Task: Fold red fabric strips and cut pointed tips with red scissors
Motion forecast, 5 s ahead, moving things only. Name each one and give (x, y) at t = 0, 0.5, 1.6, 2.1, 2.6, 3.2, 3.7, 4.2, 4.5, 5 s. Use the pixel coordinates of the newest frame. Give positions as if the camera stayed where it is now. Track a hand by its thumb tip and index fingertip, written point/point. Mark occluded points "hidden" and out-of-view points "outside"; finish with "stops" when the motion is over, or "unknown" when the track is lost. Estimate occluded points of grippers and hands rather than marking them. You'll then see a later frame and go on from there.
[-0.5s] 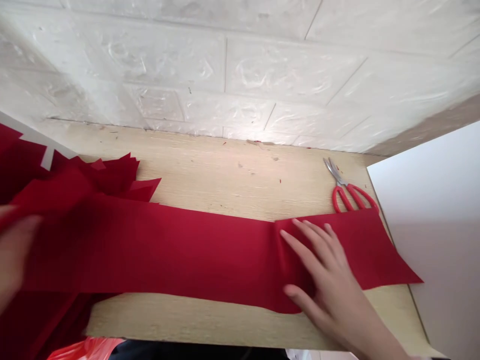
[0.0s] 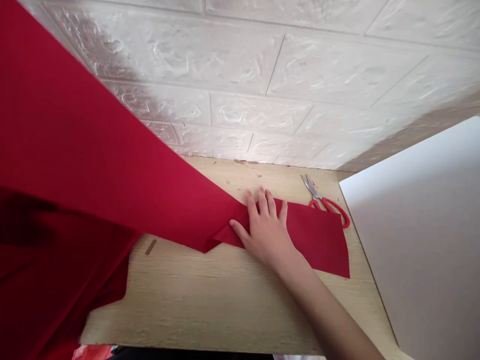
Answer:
long red fabric strip: (139, 180) (225, 199) (225, 189) (212, 197) (206, 199) (204, 191) (213, 187) stops
right hand: (233, 220)/(247, 193) (218, 245)/(222, 226) (290, 201)/(294, 194) (301, 181)/(278, 180) (269, 191)/(279, 179) (280, 199)/(290, 183) (281, 202)/(288, 183) (281, 205)/(295, 177) (282, 207)/(298, 176) (280, 210)/(294, 177)

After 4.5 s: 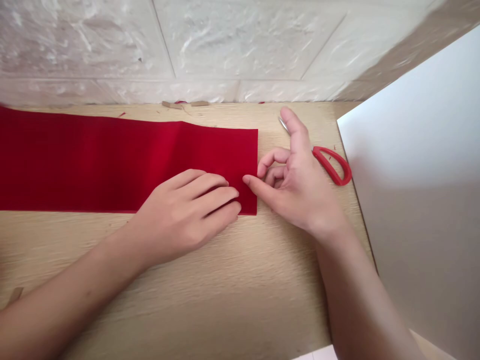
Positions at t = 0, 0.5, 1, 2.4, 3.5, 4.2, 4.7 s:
long red fabric strip: (113, 164) (109, 167) (108, 167) (84, 164) (83, 161) (67, 160) (66, 162)
left hand: (228, 211)/(237, 207) (228, 212)/(234, 210) (227, 210)/(239, 212) (230, 210)/(240, 211) (230, 211)/(248, 211) stops
right hand: (247, 177)/(275, 110) (245, 181)/(267, 115) (245, 185)/(269, 112) (251, 170)/(241, 160) (252, 170)/(239, 153) (252, 170)/(241, 150) (252, 170)/(243, 148)

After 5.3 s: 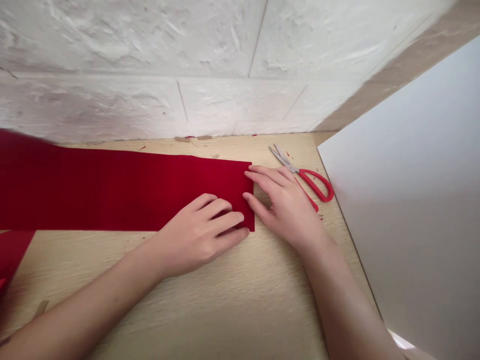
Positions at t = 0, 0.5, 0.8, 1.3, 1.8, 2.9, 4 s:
left hand: (233, 230)/(244, 230) (233, 231)/(245, 231) (234, 228)/(246, 229) (233, 228)/(245, 229) (214, 205)/(227, 199) (69, 185)/(76, 152) (40, 178)/(2, 149)
right hand: (248, 191)/(244, 172) (249, 191)/(245, 173) (250, 189)/(246, 172) (232, 195)/(235, 164) stops

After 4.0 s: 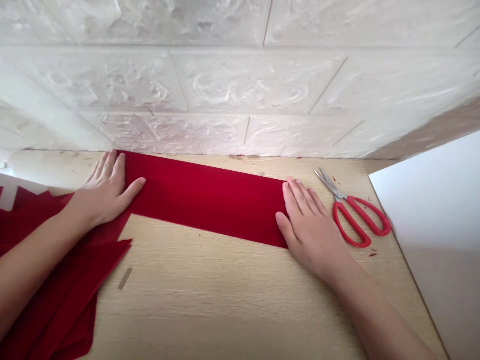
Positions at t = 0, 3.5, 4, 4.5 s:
long red fabric strip: (203, 198) (292, 156) (214, 192) (205, 189)
left hand: (139, 178)/(118, 156) (172, 127)/(180, 135) (141, 174)/(132, 172) unknown
right hand: (278, 212)/(281, 185) (474, 204)/(410, 163) (286, 217)/(283, 193) (286, 218)/(277, 202)

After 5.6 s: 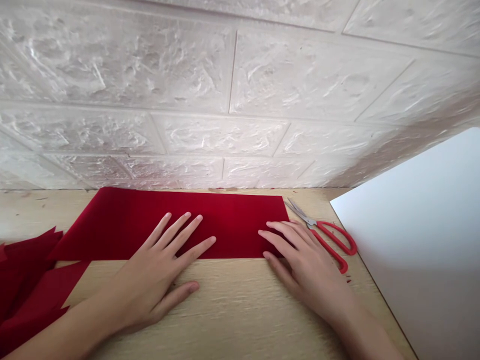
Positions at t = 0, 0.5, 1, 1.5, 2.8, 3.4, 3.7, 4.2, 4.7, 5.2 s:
left hand: (196, 281)/(215, 240) (194, 278)/(214, 240) (193, 279)/(215, 241) (194, 279)/(215, 241) (180, 275)/(191, 225) (105, 231)/(105, 198) (108, 235)/(105, 199) (105, 229)/(106, 196) (101, 218)/(105, 196) (101, 222)/(106, 195)
right hand: (269, 249)/(260, 233) (287, 226)/(291, 224) (292, 226)/(287, 220) (294, 227)/(286, 220) (253, 218)/(265, 197) stops

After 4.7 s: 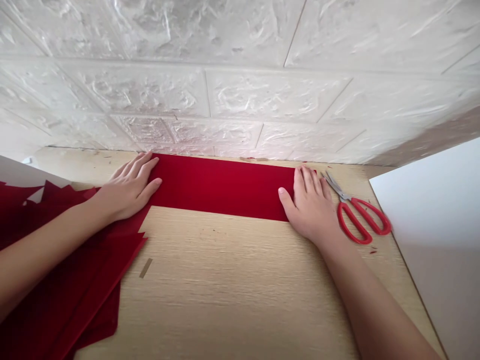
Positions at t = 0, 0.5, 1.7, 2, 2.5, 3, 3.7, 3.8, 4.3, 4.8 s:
left hand: (155, 174)/(153, 158) (156, 177)/(154, 158) (158, 181)/(153, 157) (159, 181)/(152, 156) (161, 181)/(154, 156) (159, 180)/(156, 157) (161, 182)/(155, 156) (160, 182)/(155, 156) (161, 184)/(153, 155) (214, 214)/(214, 212)
right hand: (282, 187)/(295, 169) (281, 186)/(295, 169) (271, 185)/(283, 169) (292, 188)/(305, 171) (292, 188)/(304, 171) (291, 189)/(306, 171) (291, 189)/(306, 170) (293, 188)/(307, 168) (260, 218)/(256, 211) (262, 217)/(259, 216)

